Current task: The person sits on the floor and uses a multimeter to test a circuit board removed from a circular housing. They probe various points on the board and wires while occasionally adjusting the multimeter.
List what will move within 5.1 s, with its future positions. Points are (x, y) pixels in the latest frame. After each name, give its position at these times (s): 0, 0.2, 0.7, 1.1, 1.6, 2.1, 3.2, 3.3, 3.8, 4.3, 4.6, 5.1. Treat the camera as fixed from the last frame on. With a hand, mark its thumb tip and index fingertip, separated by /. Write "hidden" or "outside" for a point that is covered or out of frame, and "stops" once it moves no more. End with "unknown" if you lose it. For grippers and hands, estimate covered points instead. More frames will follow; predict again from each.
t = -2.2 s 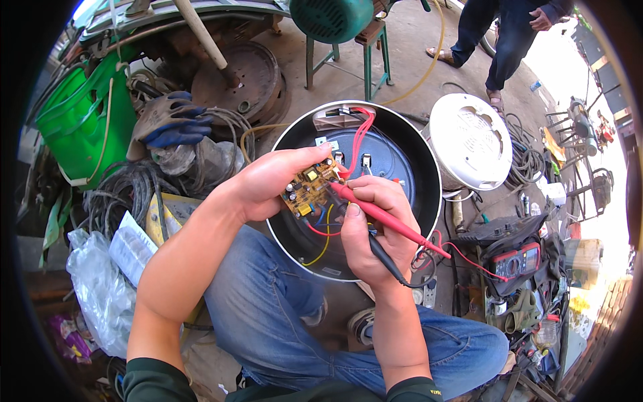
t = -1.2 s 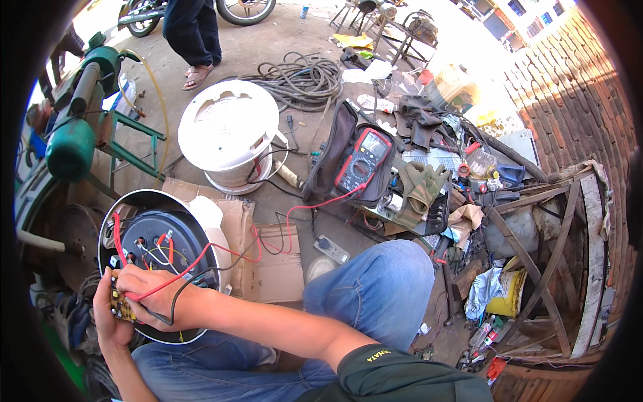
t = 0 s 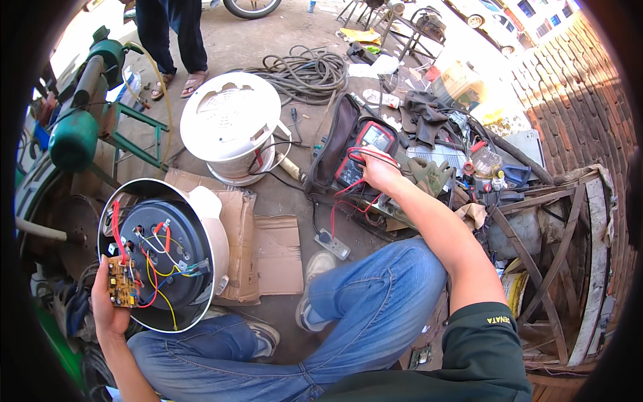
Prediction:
small yellow-brown circuit board: (122, 282) (123, 282) (124, 280) (124, 281) (135, 276) (136, 275) (133, 277) (132, 279) (124, 281) (124, 279) (130, 276) (136, 275)
red and black multimeter probes: (372, 157) (375, 156) (362, 155) (168, 208) (161, 262) (162, 276) (156, 282) (154, 285) (149, 292) (148, 293) (152, 285) (168, 269)
left hand: (102, 255)/(121, 258) (103, 257)/(120, 258) (103, 253)/(121, 256) (105, 253)/(125, 255) (115, 248)/(138, 248) (119, 245)/(140, 246) (117, 247)/(135, 249) (115, 248)/(134, 250) (108, 252)/(123, 256) (108, 252)/(125, 255) (114, 248)/(133, 250) (117, 246)/(137, 247)
right hand: (364, 166)/(364, 158) (363, 165)/(365, 144) (344, 163)/(345, 150) (122, 204)/(133, 232) (151, 263)/(141, 248) (150, 273)/(138, 260) (144, 284)/(134, 274) (141, 285)/(130, 275) (136, 291)/(128, 279) (135, 292)/(127, 281) (138, 283)/(124, 273) (152, 272)/(140, 263)

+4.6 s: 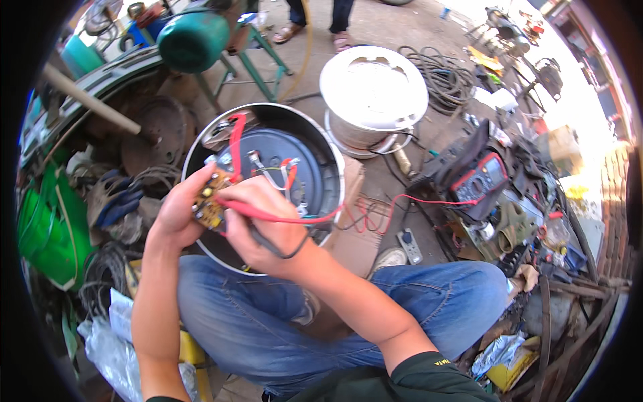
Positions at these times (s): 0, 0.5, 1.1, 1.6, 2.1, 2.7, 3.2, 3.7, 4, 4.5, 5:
red and black multimeter probes: (253, 221) (280, 211) (272, 215) (263, 217) (244, 218) (245, 217) (245, 217) (266, 208) (278, 199) (276, 202) (265, 205)
left hand: (206, 163)/(230, 173) (214, 163)/(238, 173) (215, 162)/(238, 171) (211, 164)/(233, 172) (196, 166)/(214, 175) (197, 164)/(212, 176) (195, 164)/(213, 174) (211, 162)/(231, 172) (212, 164)/(233, 170) (219, 162)/(239, 172) (211, 163)/(232, 173)
right hand: (234, 212)/(224, 195) (255, 206)/(246, 191) (244, 211)/(238, 194) (236, 212)/(228, 199) (223, 217)/(218, 202) (224, 214)/(219, 201) (224, 214)/(219, 201) (242, 203)/(236, 192) (252, 196)/(249, 180) (249, 197)/(240, 184) (241, 200)/(232, 188)

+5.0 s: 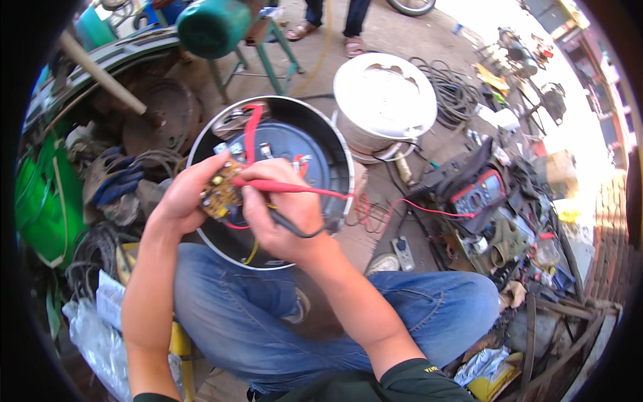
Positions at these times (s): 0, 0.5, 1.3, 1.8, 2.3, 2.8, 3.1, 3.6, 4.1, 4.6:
small yellow-brown circuit board: (224, 189) (209, 189) (218, 198) (214, 197) (218, 197) (218, 197) (218, 197) (217, 198) (188, 195) (192, 196)
red and black multimeter probes: (275, 198) (257, 199) (298, 238) (284, 244) (277, 245) (274, 246) (276, 245) (272, 245) (248, 245) (249, 243)
left hand: (220, 152)/(240, 164) (207, 152)/(220, 163) (206, 156)/(237, 168) (192, 159)/(224, 162) (195, 159)/(225, 160) (195, 160)/(226, 160) (193, 161)/(226, 160) (193, 162)/(223, 161) (168, 164)/(194, 160) (175, 163)/(203, 162)
right hand: (251, 191)/(244, 178) (235, 196)/(235, 182) (294, 229)/(289, 213) (268, 241)/(268, 219) (266, 240)/(262, 218) (260, 238)/(257, 218) (262, 237)/(259, 217) (258, 236)/(253, 216) (232, 236)/(233, 217) (235, 233)/(234, 215)

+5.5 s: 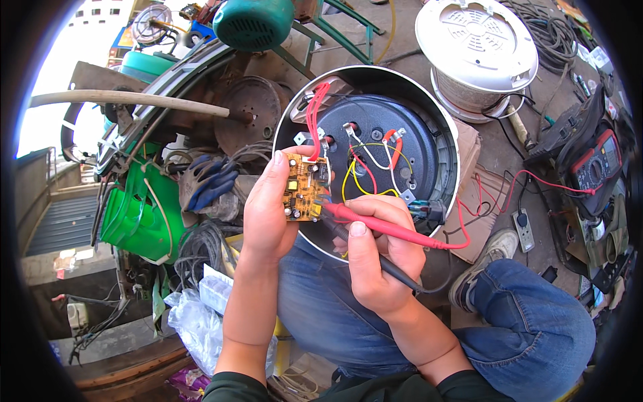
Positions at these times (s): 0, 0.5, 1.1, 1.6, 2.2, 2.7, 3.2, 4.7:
small yellow-brown circuit board: (306, 188) (309, 190) (307, 192) (282, 192) (300, 189) (306, 189) (306, 190) (277, 191)
red and black multimeter probes: (377, 237) (374, 233) (369, 236) (350, 233) (399, 233) (398, 231) (377, 232) (340, 239)
left hand: (271, 155)/(309, 149) (274, 156)/(312, 151) (273, 158)/(310, 152) (258, 163)/(288, 154) (267, 153)/(303, 147) (272, 155)/(309, 149) (274, 156)/(310, 151) (251, 163)/(278, 153)
right hand: (359, 226)/(355, 203) (358, 222)/(353, 202) (347, 225)/(345, 205) (333, 223)/(334, 204) (359, 243)/(391, 223) (385, 225)/(386, 195) (366, 223)/(363, 203) (319, 226)/(324, 204)

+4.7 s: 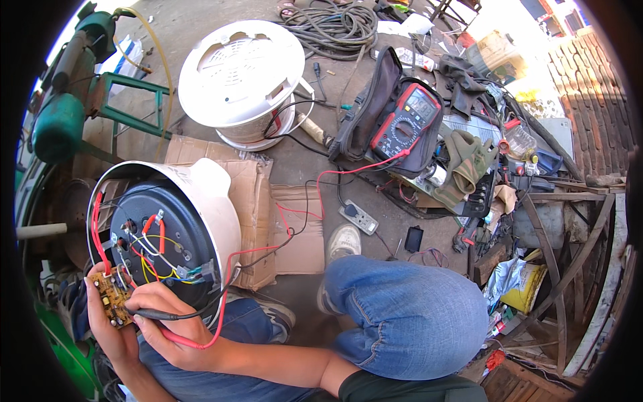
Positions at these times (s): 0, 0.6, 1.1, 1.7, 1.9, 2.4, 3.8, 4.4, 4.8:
small yellow-brown circuit board: (114, 297) (123, 290) (127, 288) (126, 288) (125, 287) (125, 288) (124, 293) stops
red and black multimeter probes: (161, 324) (180, 307) (176, 314) (174, 317) (173, 320) (174, 321) (189, 295) (187, 295) (200, 298)
left hand: (85, 281)/(100, 263) (91, 271)/(110, 254) (93, 273)/(114, 253) (92, 273)/(113, 252) (91, 272)/(112, 253) (91, 273)/(112, 253) (93, 271)/(119, 258) (93, 270)/(120, 257) (98, 273)/(120, 259)
right hand: (142, 320)/(133, 301) (161, 304)/(154, 287) (157, 312)/(148, 296) (155, 314)/(148, 299) (155, 318)/(147, 301) (155, 319)/(147, 302) (179, 291)/(170, 280) (176, 290)/(169, 278) (165, 303)/(173, 311)

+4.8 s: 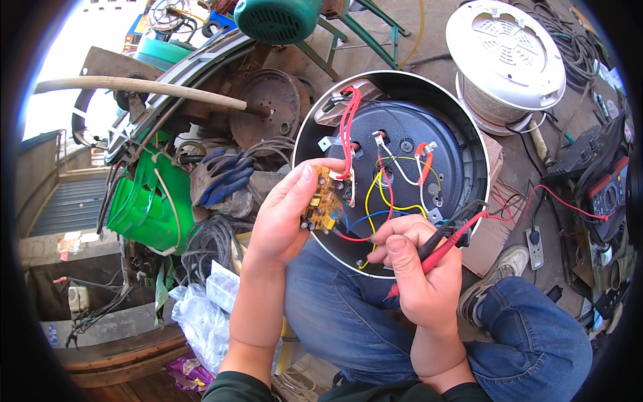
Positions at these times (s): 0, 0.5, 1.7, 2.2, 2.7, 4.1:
small yellow-brown circuit board: (323, 200) (337, 209) (321, 203) (312, 202) (321, 208) (322, 186)
red and black multimeter probes: (434, 251) (383, 231) (376, 245) (384, 241) (366, 237) (469, 201)
left hand: (303, 165)/(340, 164) (326, 181)/(353, 174) (300, 202)/(336, 182) (295, 194)/(325, 171) (313, 181)/(337, 173) (298, 179)/(330, 164)
right hand: (394, 238)/(384, 246) (352, 230)/(358, 222) (349, 241)/(355, 236) (350, 234)/(354, 225) (345, 226)/(349, 221) (458, 167)/(417, 188)

